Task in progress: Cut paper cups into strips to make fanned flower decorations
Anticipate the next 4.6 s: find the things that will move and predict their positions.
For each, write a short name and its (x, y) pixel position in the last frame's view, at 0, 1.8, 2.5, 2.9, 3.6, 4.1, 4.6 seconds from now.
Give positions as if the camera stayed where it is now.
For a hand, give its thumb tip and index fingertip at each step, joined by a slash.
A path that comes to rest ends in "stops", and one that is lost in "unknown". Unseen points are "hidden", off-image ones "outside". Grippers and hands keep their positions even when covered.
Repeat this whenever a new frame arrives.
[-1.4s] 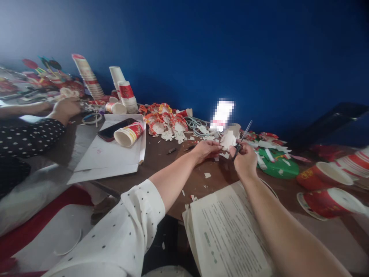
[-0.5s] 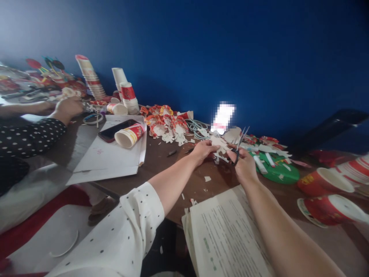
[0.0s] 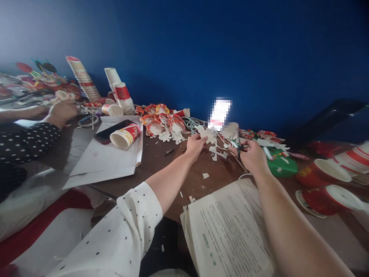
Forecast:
black-handled scissors: (239, 145) (231, 145) (235, 150) (237, 154) stops
white paper cutout: (209, 136) (216, 141) (221, 145) (217, 143) (216, 145) (217, 143) (221, 145)
left hand: (207, 137)/(205, 140) (214, 145)/(214, 143) (220, 146)/(218, 142) (214, 142)/(212, 142) (212, 144)/(212, 144) (212, 143)/(212, 143) (214, 146)/(214, 145)
right hand: (230, 148)/(238, 145) (231, 145)/(229, 146) (220, 151)/(220, 146) (249, 136)/(246, 137) (210, 159)/(216, 170) (221, 143)/(223, 146) (221, 145)/(219, 148)

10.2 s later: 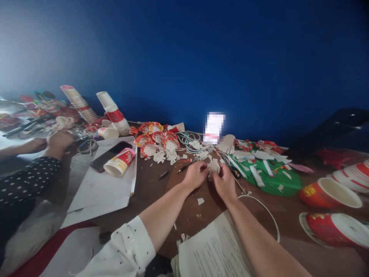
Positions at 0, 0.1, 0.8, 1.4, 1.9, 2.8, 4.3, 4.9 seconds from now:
white paper cutout: (214, 166) (214, 166) (215, 166) (214, 166) (214, 167) (214, 168) (213, 179) (213, 179)
red and white paper cup cut into strips: (227, 144) (227, 144) (227, 144) (227, 144) (227, 144) (227, 144) (212, 151) (217, 165)
left hand: (208, 168)/(207, 170) (209, 169)/(207, 170) (209, 169)/(208, 170) (209, 169)/(208, 170) (209, 169)/(208, 171) (208, 163)/(207, 165) (212, 179)/(219, 160) (212, 186)/(215, 179)
right hand: (214, 170)/(214, 164) (214, 170)/(214, 164) (213, 171)/(214, 164) (213, 170)/(214, 164) (213, 170)/(214, 163) (216, 170)/(216, 162) (220, 166)/(220, 159) (224, 168)/(224, 157)

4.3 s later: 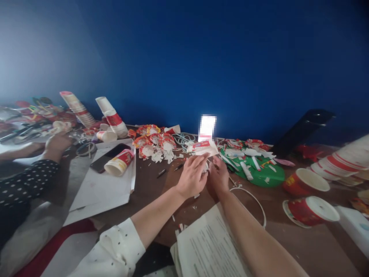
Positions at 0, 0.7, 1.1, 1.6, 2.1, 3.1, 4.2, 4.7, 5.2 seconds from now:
red and white paper cup cut into strips: (205, 148) (210, 161) (204, 160) (194, 153) (208, 158) (207, 160) (203, 162) (197, 169) (197, 170)
left hand: (206, 173)/(211, 156) (206, 180)/(209, 174) (215, 174)/(212, 168) (190, 153)/(190, 153) (203, 162)/(202, 160) (204, 163)/(204, 162) (201, 161)/(200, 158) (194, 169)/(194, 161) (191, 168)/(189, 170)

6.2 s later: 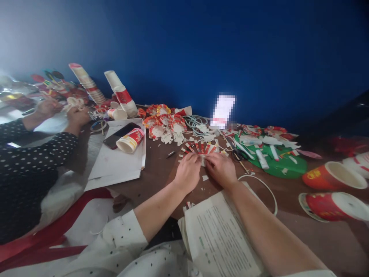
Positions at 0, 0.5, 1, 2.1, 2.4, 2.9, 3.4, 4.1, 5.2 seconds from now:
red and white paper cup cut into strips: (202, 153) (205, 157) (201, 153) (202, 156) (205, 155) (204, 155) (205, 157) (204, 157) (203, 145)
left hand: (198, 162)/(203, 156) (200, 166)/(202, 164) (199, 166)/(203, 163) (189, 152)/(192, 146) (200, 155)/(199, 155) (198, 154)/(200, 156) (199, 156)/(199, 156) (199, 155)/(201, 156) (195, 142)/(196, 142)
right hand: (206, 159)/(204, 160) (225, 152)/(218, 144) (205, 162)/(201, 158) (208, 156)/(207, 156) (208, 156)/(208, 157) (207, 156)/(208, 158) (218, 150)/(215, 148) (207, 156)/(208, 158) (204, 157)/(204, 160)

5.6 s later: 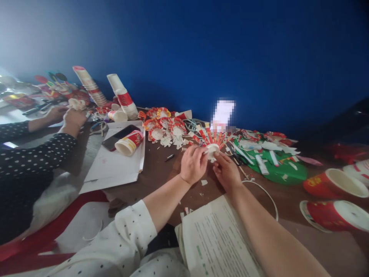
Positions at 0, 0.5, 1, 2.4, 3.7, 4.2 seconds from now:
black-handled scissors: (236, 161) (236, 161) (236, 161) (236, 161) (237, 157) (255, 144)
red and white paper cup cut into strips: (212, 147) (219, 146) (214, 146) (206, 143) stops
white looped cable: (266, 192) (266, 192) (266, 192) (266, 192) (266, 192) (264, 125)
left hand: (207, 154)/(207, 151) (220, 158)/(212, 155) (211, 152)/(207, 153) (204, 147)/(201, 150) (201, 145)/(200, 149) (201, 145)/(200, 148)
right hand: (214, 153)/(216, 154) (222, 151)/(223, 153) (215, 153)/(218, 155) (208, 158)/(209, 158) (235, 159)/(236, 155) (251, 143)/(260, 135)

